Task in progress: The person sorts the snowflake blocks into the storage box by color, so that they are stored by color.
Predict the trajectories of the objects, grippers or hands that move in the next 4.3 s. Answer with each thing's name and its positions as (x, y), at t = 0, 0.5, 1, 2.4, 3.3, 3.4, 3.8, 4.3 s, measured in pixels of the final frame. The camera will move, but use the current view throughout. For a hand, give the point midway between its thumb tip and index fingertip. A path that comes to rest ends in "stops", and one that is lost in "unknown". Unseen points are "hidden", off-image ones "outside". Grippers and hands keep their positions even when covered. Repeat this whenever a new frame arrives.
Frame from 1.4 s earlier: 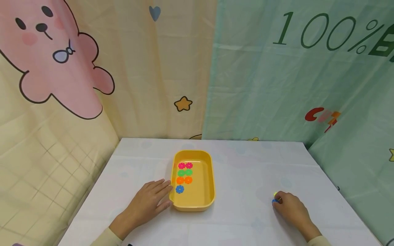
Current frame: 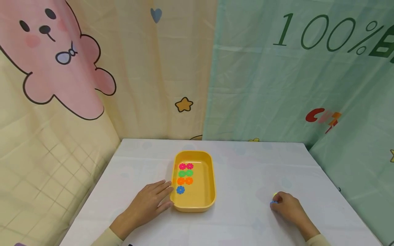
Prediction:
blue snowflake block: (273, 203) (268, 205) (251, 195) (214, 173) (191, 179) (190, 181) (188, 187) (189, 189)
left hand: (171, 198) (171, 198) (171, 198) (165, 197) (164, 199) (163, 199) (161, 199) (159, 198)
right hand: (273, 204) (269, 202) (251, 192) (213, 169) (191, 178) (190, 180) (189, 187) (189, 188)

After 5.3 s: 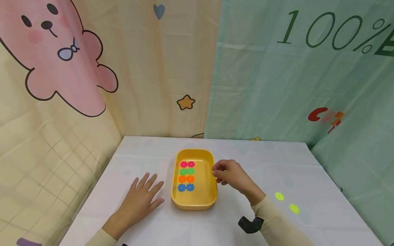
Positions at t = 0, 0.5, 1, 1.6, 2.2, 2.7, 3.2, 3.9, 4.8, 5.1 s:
yellow snowflake block: (294, 208) (294, 208) (294, 208) (294, 208) (293, 206) (291, 207) (275, 199) (233, 175) (194, 181) (187, 186)
left hand: (161, 194) (168, 192) (176, 193) stops
right hand: (211, 174) (261, 180) (282, 187) (292, 198) (291, 208) (290, 210) (274, 198) (232, 173) (194, 179) (186, 185)

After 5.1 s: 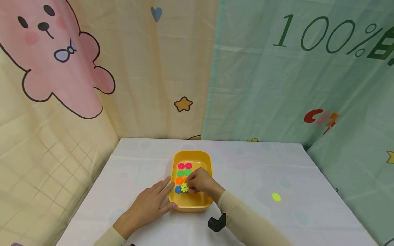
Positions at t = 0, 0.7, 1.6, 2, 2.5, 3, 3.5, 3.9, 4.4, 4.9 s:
yellow snowflake block: (185, 188) (179, 199) stops
right hand: (184, 186) (179, 197) (185, 186) (228, 173) (262, 175) (281, 179) (280, 188) (277, 193) (274, 197) (271, 197)

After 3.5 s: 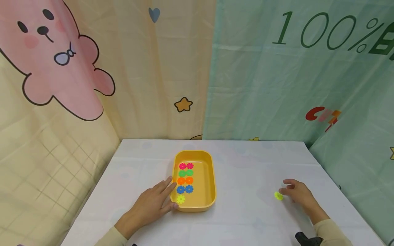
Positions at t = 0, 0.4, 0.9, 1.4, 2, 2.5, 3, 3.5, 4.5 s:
yellow snowflake block: (278, 195) (278, 195) (277, 195) (273, 195) (255, 188) (237, 178) (215, 172) (197, 176) (190, 195)
right hand: (282, 187) (279, 192) (277, 196) (273, 197) (256, 186) (237, 176) (216, 170) (198, 174) (188, 194)

